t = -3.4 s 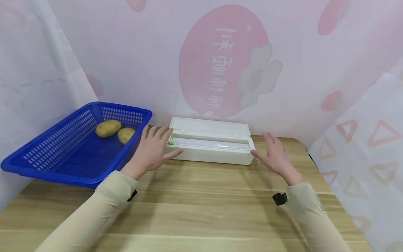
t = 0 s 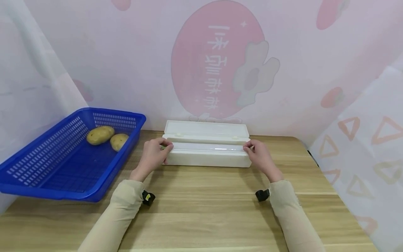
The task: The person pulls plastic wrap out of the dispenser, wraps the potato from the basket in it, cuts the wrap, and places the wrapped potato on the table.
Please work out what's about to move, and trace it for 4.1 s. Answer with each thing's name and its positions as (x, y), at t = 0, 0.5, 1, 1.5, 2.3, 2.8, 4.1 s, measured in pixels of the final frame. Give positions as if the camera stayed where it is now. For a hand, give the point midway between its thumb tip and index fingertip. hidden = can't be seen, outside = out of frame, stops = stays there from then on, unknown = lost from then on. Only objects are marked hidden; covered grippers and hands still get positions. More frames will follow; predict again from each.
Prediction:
clear plastic wrap: (208, 148) (208, 147) (207, 147) (207, 147) (208, 147) (207, 147) (209, 137)
left hand: (166, 146) (166, 146) (165, 146) (165, 145) (165, 142) (164, 142) (164, 126)
right hand: (236, 148) (235, 147) (235, 148) (236, 149) (236, 147) (235, 147) (240, 135)

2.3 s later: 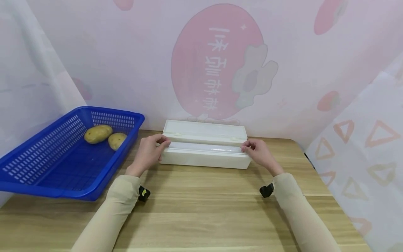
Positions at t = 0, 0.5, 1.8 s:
clear plastic wrap: (206, 148) (206, 147) (207, 137)
left hand: (163, 142) (163, 142) (162, 126)
right hand: (234, 148) (233, 148) (238, 136)

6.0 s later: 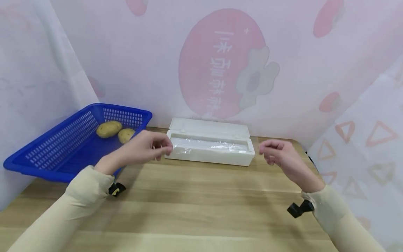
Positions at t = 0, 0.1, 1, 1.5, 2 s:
clear plastic wrap: hidden (213, 155) (210, 181) stops

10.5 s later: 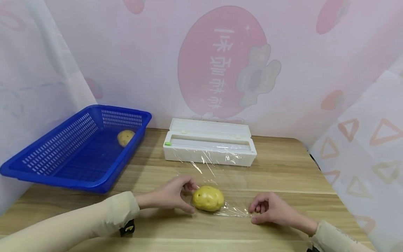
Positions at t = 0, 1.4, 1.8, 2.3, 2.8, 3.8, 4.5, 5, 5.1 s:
clear plastic wrap: (213, 179) (210, 178) (210, 178) (211, 175) (211, 175) (210, 170) (211, 166) stops
oblong yellow potato: (208, 199) (208, 198) (208, 197) (208, 194) (210, 190) (208, 182) (209, 175) stops
left hand: (188, 200) (168, 209) (170, 205) (192, 194) (204, 189) (201, 174) (200, 174) (198, 171) (198, 171)
right hand: (243, 215) (207, 201) (206, 197) (207, 193) (208, 191) (208, 184) (207, 177) (207, 174) (206, 173)

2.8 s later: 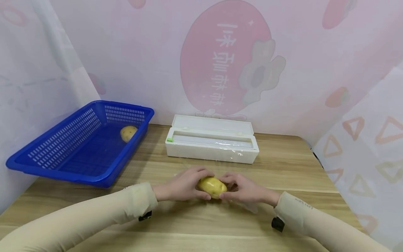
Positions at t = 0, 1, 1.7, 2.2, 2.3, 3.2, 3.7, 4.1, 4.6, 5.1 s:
clear plastic wrap: (213, 172) (211, 167) (212, 163) (212, 162) stops
oblong yellow potato: (212, 187) (209, 178) (210, 172) (210, 170) (210, 169) (209, 167) stops
left hand: (205, 185) (203, 171) (202, 171) (200, 168) (200, 167) (197, 166) (199, 166) stops
right hand: (209, 188) (210, 181) (209, 174) (208, 171) (208, 170) (205, 168) (207, 169) (207, 168) (208, 165) (209, 164)

